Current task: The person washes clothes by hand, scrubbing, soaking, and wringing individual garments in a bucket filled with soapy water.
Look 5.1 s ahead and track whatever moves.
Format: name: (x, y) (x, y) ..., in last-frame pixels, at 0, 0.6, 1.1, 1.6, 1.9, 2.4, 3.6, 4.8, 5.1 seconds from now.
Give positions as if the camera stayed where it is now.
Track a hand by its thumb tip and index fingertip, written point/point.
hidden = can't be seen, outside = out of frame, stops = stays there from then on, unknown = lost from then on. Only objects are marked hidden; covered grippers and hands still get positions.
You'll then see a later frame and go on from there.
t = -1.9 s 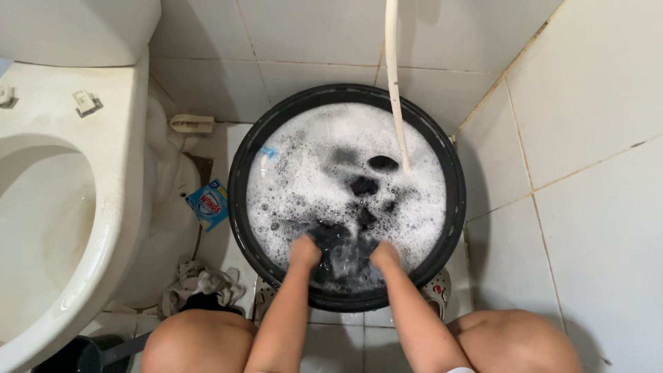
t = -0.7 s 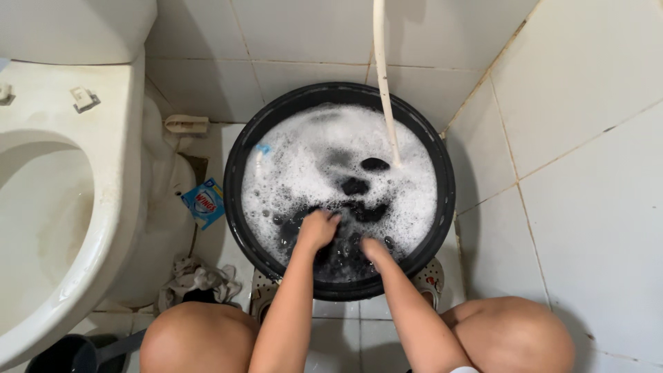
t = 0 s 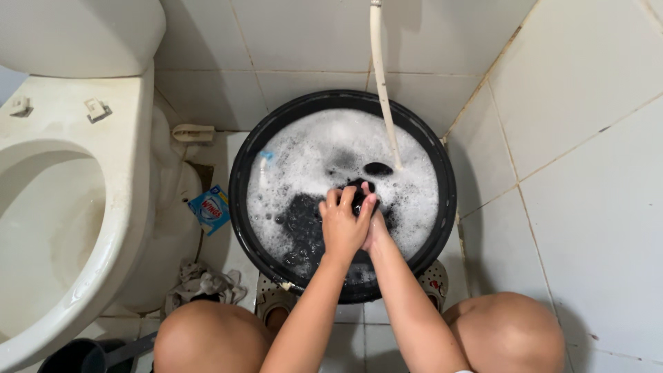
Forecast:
black sock with red patch: (358, 199) (355, 211) (203, 208) (156, 357) (164, 358) stops
black sock: hidden hidden hidden hidden hidden hidden (369, 245) (358, 196) (349, 192)
left hand: (375, 200)/(357, 191) (355, 195)/(349, 201) (133, 242)/(87, 220) outside (112, 356)/(80, 335) (381, 232)/(384, 209) (372, 231)/(374, 238) (352, 189)/(347, 186) (331, 192)/(333, 186)
right hand: (369, 186)/(344, 192) (358, 197)/(350, 202) (289, 186)/(295, 166) (196, 267)/(177, 239) (267, 217)/(262, 196) (402, 203)/(402, 182) (396, 208)/(396, 200) (372, 181)/(381, 173) (363, 178)/(351, 176)

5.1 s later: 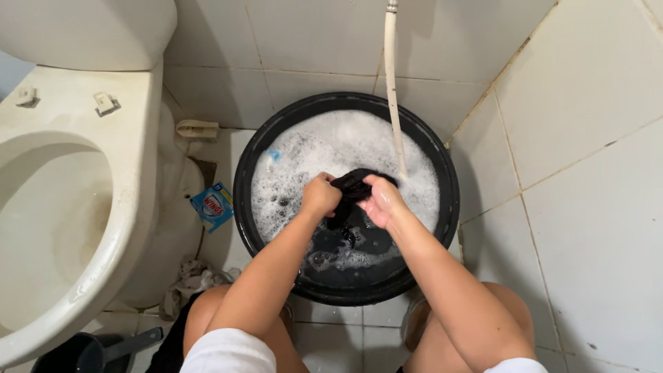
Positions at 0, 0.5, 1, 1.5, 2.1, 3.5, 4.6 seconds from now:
black sock: (350, 193) (353, 199) (351, 193) (352, 197) (348, 189) (362, 209) (358, 195)
left hand: (332, 193)/(334, 186) (350, 193)/(344, 184) (332, 193)/(333, 185) (342, 191)/(342, 189) (326, 184)/(324, 172) (358, 221)/(366, 212) (345, 196)/(362, 191)
right hand: (364, 180)/(353, 178) (364, 191)/(365, 189) (368, 179)/(360, 178) (350, 195)/(348, 185) (360, 182)/(351, 180) (358, 176)/(353, 188) (352, 157)/(347, 175)

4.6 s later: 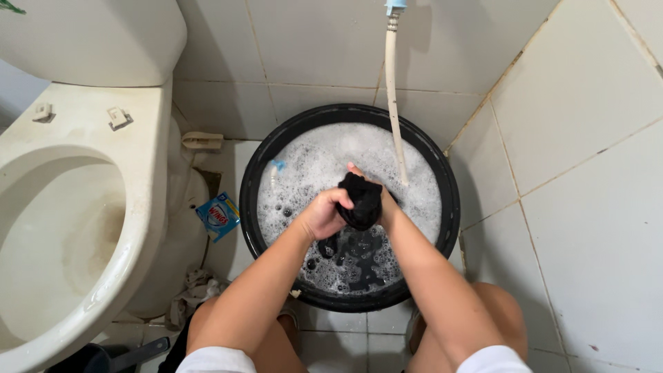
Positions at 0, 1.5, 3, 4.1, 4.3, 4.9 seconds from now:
black sock: (359, 201) (352, 179) (431, 183) (361, 233) (357, 254) (369, 219)
left hand: (347, 202)/(364, 197) (353, 194)/(353, 183) (340, 241)/(341, 217) (341, 238)/(348, 224) (343, 271)/(345, 248) (358, 211)/(351, 176)
right hand: (354, 164)/(349, 182) (375, 169)/(375, 171) (451, 142)/(441, 141) (378, 232)/(388, 214) (357, 263)/(373, 245) (375, 220)/(353, 221)

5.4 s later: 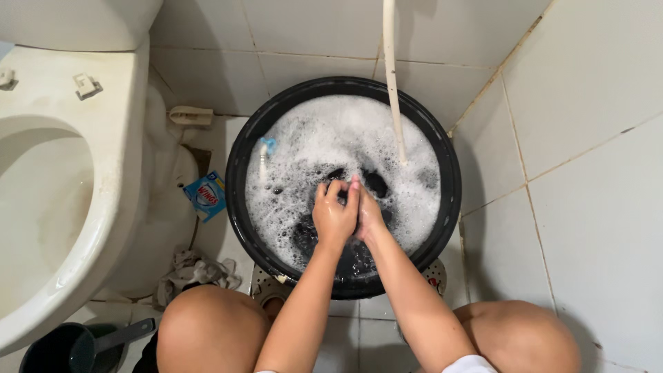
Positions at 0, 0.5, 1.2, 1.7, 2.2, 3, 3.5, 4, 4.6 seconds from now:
black sock: (350, 205) (356, 236) (369, 221) (353, 189) (350, 201) (257, 178) (143, 302) (195, 302) (195, 302)
left hand: (355, 187)/(346, 191) (354, 223)/(341, 222) (369, 212)/(385, 197) (368, 184)/(342, 170) (351, 180)/(349, 180) (160, 199)/(149, 183) outside (167, 267)/(144, 233) (382, 209)/(384, 194)
right hand: (358, 176)/(345, 183) (355, 217)/(367, 209) (364, 205)/(354, 221) (373, 165)/(345, 177) (354, 178)/(347, 183) (306, 160)/(300, 134) (150, 257)/(129, 227) (301, 173)/(303, 150) (392, 201)/(396, 183)

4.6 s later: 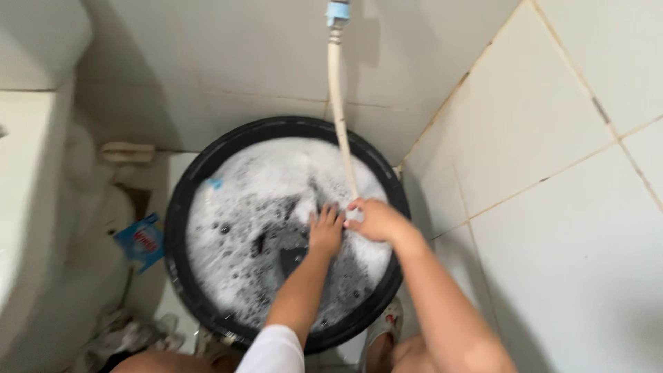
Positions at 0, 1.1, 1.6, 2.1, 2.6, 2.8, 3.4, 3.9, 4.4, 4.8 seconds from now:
black sock: hidden (305, 235) (314, 255) (306, 244) (309, 245) (306, 249) (305, 253) (284, 260) (300, 256) (293, 256)
left hand: (340, 230)/(342, 215) (284, 197)/(286, 186) (286, 263)/(284, 239) (307, 232)/(302, 233) (297, 241)/(301, 242) (305, 248)/(304, 243) (303, 261)/(297, 258) (264, 257)/(261, 240) (295, 260)/(287, 253) (272, 253)/(270, 245)
right hand: (346, 225)/(350, 206) (330, 235)/(311, 258) (331, 258)/(344, 243) (315, 219)/(310, 223) (313, 241)/(314, 234) (315, 245)/(315, 240) (312, 254)/(316, 242) (295, 256)/(285, 252) (309, 258)/(311, 246) (303, 250)/(298, 249)

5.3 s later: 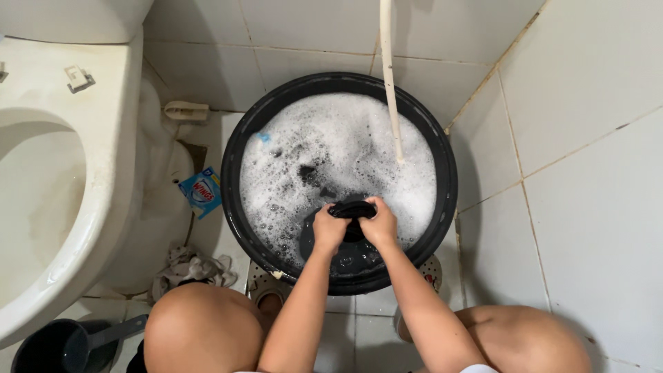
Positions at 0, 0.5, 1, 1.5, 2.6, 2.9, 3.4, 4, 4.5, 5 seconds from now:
black sock: (352, 212) (337, 214) (360, 214) (351, 220) (353, 201) (363, 200) (396, 189) (363, 207) (346, 244) (344, 201)
left hand: (349, 217)/(342, 207) (318, 208)/(321, 194) (352, 218)/(357, 207) (337, 206)/(358, 207) (340, 217)/(342, 211) (332, 215)/(330, 210) (330, 214)/(333, 213) (296, 189)/(306, 187) (333, 235)/(329, 224) (280, 188)/(285, 187)
right hand: (359, 216)/(361, 203) (346, 208)/(337, 207) (365, 190)/(360, 195) (356, 203)/(350, 206) (385, 179)/(377, 186) (412, 165)/(399, 169) (479, 153)/(468, 152) (430, 172)/(430, 179) (365, 238)/(368, 222) (414, 189)/(401, 187)

